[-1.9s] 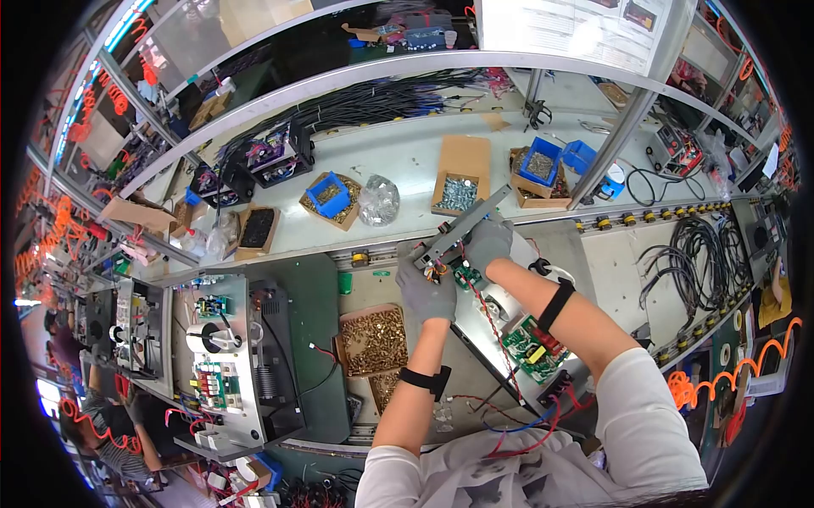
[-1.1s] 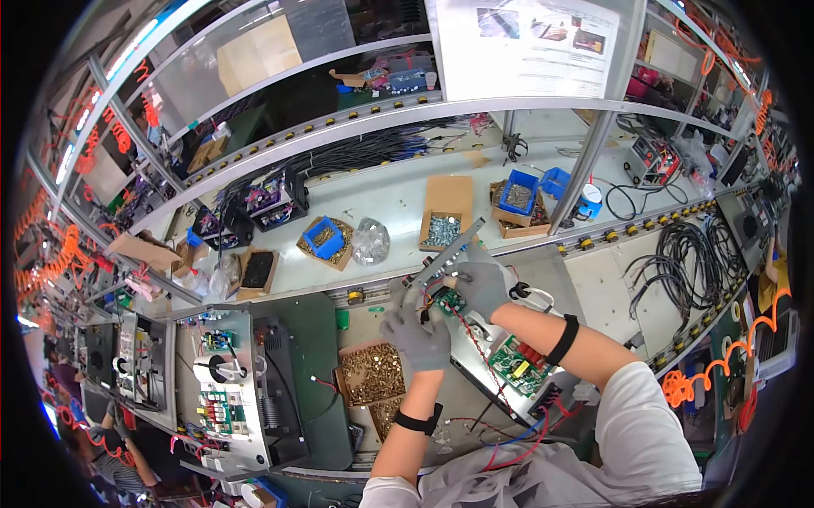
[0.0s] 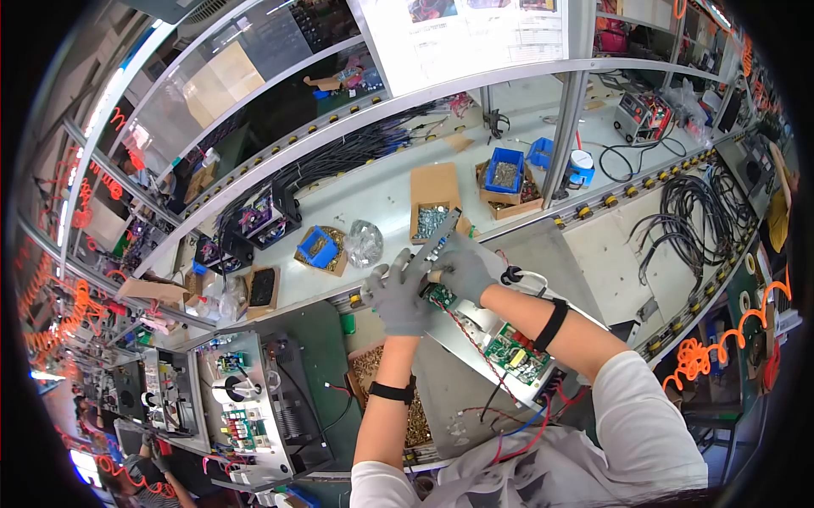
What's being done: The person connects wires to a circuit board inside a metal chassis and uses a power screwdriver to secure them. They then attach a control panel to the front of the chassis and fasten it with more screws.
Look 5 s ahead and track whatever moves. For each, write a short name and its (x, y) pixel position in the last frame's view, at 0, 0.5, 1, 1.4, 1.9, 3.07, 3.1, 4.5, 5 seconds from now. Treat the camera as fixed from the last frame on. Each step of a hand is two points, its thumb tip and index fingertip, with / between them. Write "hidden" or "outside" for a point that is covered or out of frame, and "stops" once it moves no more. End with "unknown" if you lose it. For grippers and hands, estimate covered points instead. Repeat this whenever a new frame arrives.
left hand: (413, 288)/(422, 265) (405, 292)/(406, 258) (407, 292)/(407, 263) (409, 291)/(406, 264) (408, 291)/(407, 266) (408, 290)/(408, 262) (408, 290)/(408, 261) (433, 315)/(430, 302) (424, 306)/(421, 303)
right hand: (432, 278)/(432, 271) (435, 268)/(439, 268) (437, 265)/(441, 263) (436, 265)/(444, 262) (438, 266)/(445, 263) (435, 263)/(437, 260) (435, 262)/(438, 260) (438, 296)/(440, 292) (438, 307)/(435, 302)

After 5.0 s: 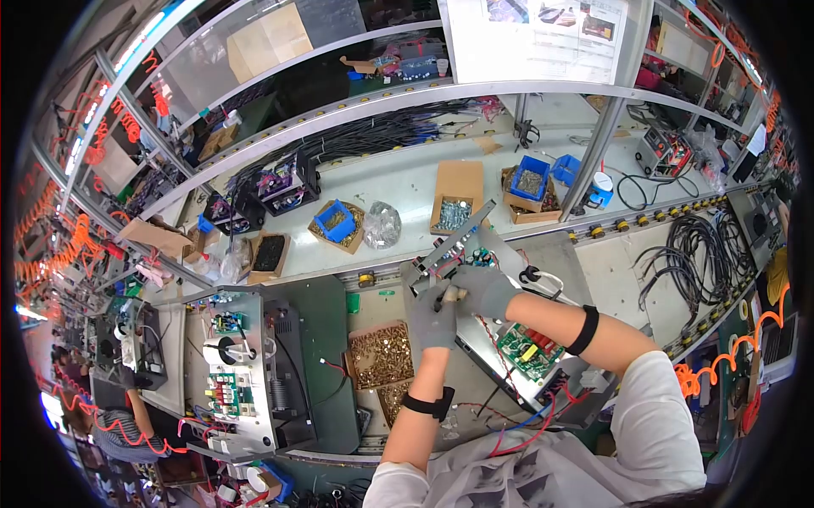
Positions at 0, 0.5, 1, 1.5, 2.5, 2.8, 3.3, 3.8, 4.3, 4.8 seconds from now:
left hand: (448, 289)/(443, 286) (429, 285)/(417, 284) (420, 279)/(411, 264) (418, 284)/(412, 266) (417, 284)/(411, 267) (419, 284)/(414, 268) (420, 281)/(413, 269) (418, 280)/(413, 268) (452, 307)/(455, 291) (439, 294)/(444, 283)
right hand: (460, 292)/(458, 288) (458, 269)/(463, 270) (451, 265)/(461, 264) (452, 263)/(462, 263) (447, 265)/(461, 263) (445, 266)/(461, 263) (443, 263)/(460, 262) (447, 261)/(462, 261) (491, 269)/(494, 258) (564, 318)/(559, 306)

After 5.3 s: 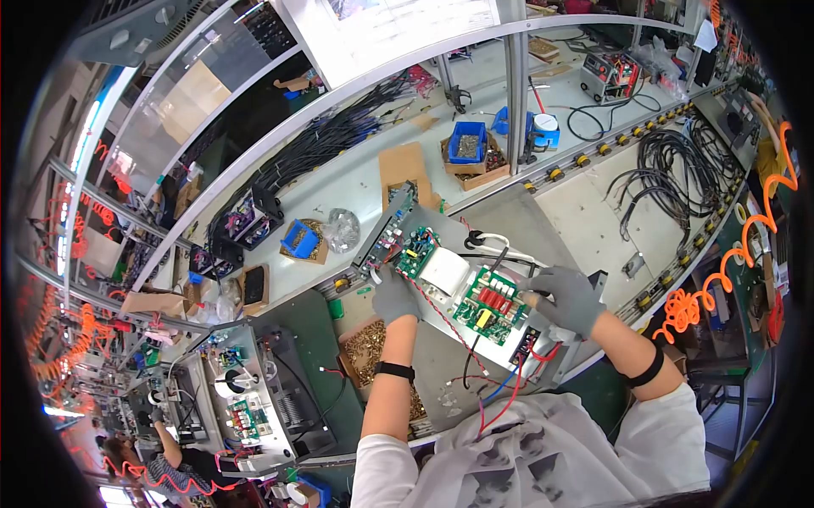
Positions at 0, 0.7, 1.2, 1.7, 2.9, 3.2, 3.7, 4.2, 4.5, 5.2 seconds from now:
metal chassis with circuit boards: (460, 286) (466, 282) (471, 276) stops
thin twisted red and black wire: (441, 315) (441, 315) (441, 315) (453, 307) (441, 263) stops
black sleeved cable with connector: (469, 358) (469, 358) (469, 358) (490, 364) (501, 333) (497, 337) (489, 343) (481, 350) (460, 373) (402, 379)
left hand: (396, 283)/(388, 270) (429, 312)/(418, 314) (485, 330)/(473, 326) (488, 384)/(485, 375) (497, 362)/(492, 344) (492, 369)/(494, 355) (485, 371)/(490, 370) (474, 387)/(474, 375) (430, 434)/(431, 418) (390, 395)/(383, 385)
right hand: (532, 299)/(527, 289) (579, 318)/(589, 282) (581, 295)/(597, 251) (470, 363)/(479, 365) (502, 317)/(498, 315) (502, 317)/(497, 315) (501, 316)/(494, 316) (500, 319)/(493, 319) (464, 403)/(446, 399) (412, 386)/(394, 377)

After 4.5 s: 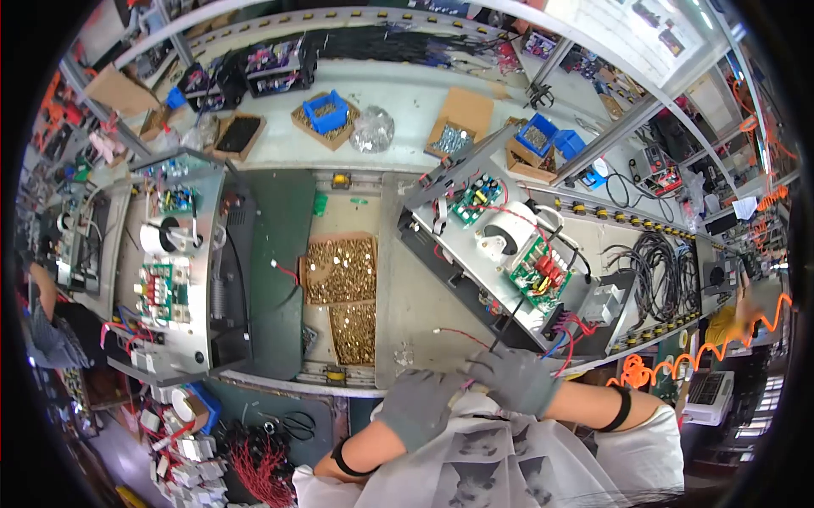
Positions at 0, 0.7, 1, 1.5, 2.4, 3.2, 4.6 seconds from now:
black sleeved cable with connector: (497, 338) (491, 330) (474, 322) (455, 302) (490, 248) (491, 247) (505, 304)
left hand: (449, 398)/(459, 379) (458, 339)/(440, 321) (448, 321)/(437, 313) (442, 302)/(456, 309) (400, 315)/(410, 312) (389, 315)/(399, 314) (408, 312)/(416, 313)
right hand: (491, 372)/(474, 362) (490, 335)/(478, 317) (486, 329)/(477, 306) (478, 319)/(461, 303) (477, 187)/(478, 186) (473, 182)/(472, 171) (506, 334)/(480, 306)

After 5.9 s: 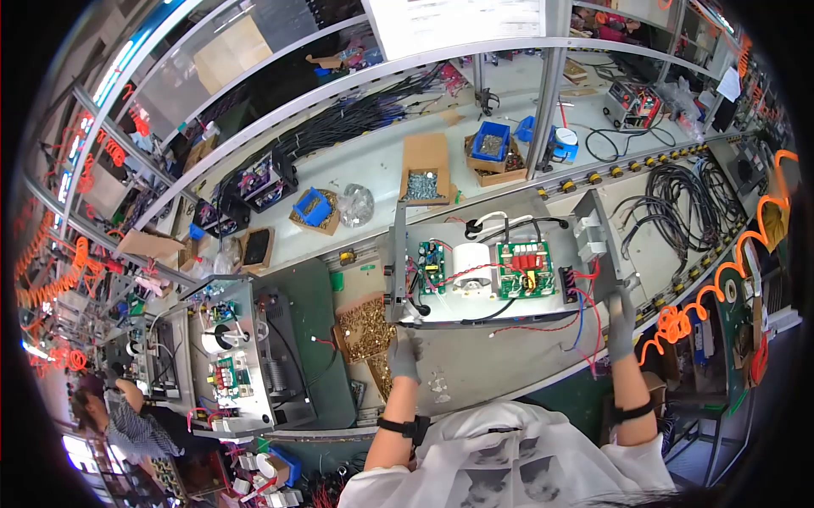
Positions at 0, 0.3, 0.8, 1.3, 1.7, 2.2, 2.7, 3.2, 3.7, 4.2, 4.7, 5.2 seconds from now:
power screwdriver with orange coiled hose: (603, 370) (603, 370) (623, 369) (527, 399) (492, 408) (492, 384) (482, 379) (481, 389) (502, 395) (544, 419) (573, 429) (604, 422)
small brass screw: hidden hidden hidden hidden hidden hidden hidden hidden hidden (493, 373) (528, 392) (574, 371)
left hand: (405, 332)/(410, 334) (408, 365)/(413, 366) (460, 370)/(460, 364) (508, 409)/(509, 390) (476, 391)/(480, 385) (373, 343)/(365, 339) (371, 351)/(367, 346) (363, 343)/(362, 341) (341, 331)/(345, 344) (479, 376)/(492, 368) (527, 392)/(529, 384) (520, 374)/(553, 370)
right hand: (613, 299)/(610, 288) (611, 376)/(627, 375) (624, 367)/(631, 361) (565, 409)/(559, 403) (512, 427)/(511, 406) (511, 415)/(518, 397) (502, 406)/(500, 390) (483, 417)/(500, 400) (503, 420)/(513, 404) (545, 455)/(552, 427) (574, 462)/(579, 437) (599, 456)/(595, 433)

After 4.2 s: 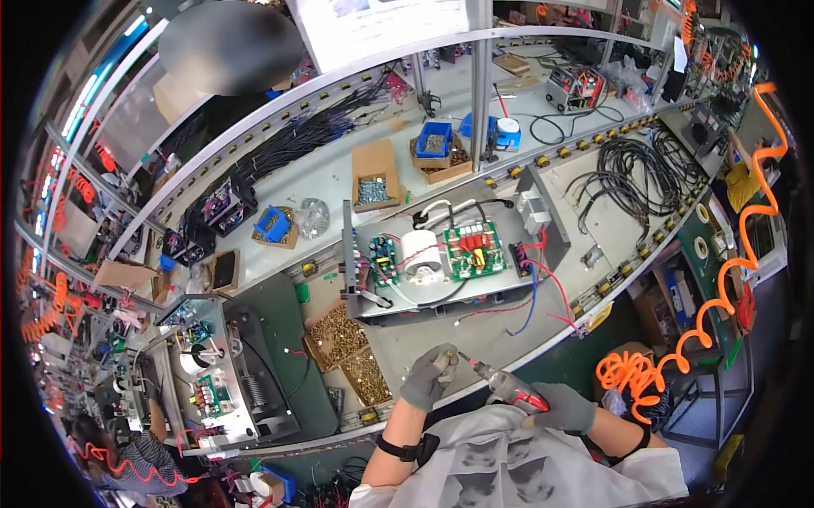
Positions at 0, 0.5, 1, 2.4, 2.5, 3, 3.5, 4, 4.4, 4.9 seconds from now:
power screwdriver with orange coiled hose: (514, 390) (548, 397) (579, 385) (588, 407) (591, 409) (532, 416) (502, 411) (476, 390) (448, 334) (445, 337)
pair of thick red wires: (560, 288) (560, 288) (560, 288) (562, 294) (565, 297) (515, 312) (505, 320) (497, 306) (477, 283) (485, 283)
small brass screw: (455, 352) (493, 366) (536, 338) (593, 342) (598, 344) (499, 361) (462, 346) (449, 329) (425, 274) (428, 277)
left hand: (441, 356)/(453, 348) (492, 365)/(493, 359) (478, 346)/(515, 341) (568, 341)/(566, 318) (575, 341)/(579, 324) (468, 349)/(465, 337) (454, 347)/(444, 359) (432, 340)/(432, 344) (417, 294)/(410, 284) (433, 267)/(422, 215)
right hand: (523, 426)/(526, 399) (557, 430)/(559, 405) (583, 420)/(574, 399) (575, 440)/(573, 417) (579, 441)/(577, 417) (530, 447)/(531, 429) (499, 441)/(504, 420) (473, 415)/(474, 406) (438, 356)/(444, 347) (434, 355)/(449, 340)

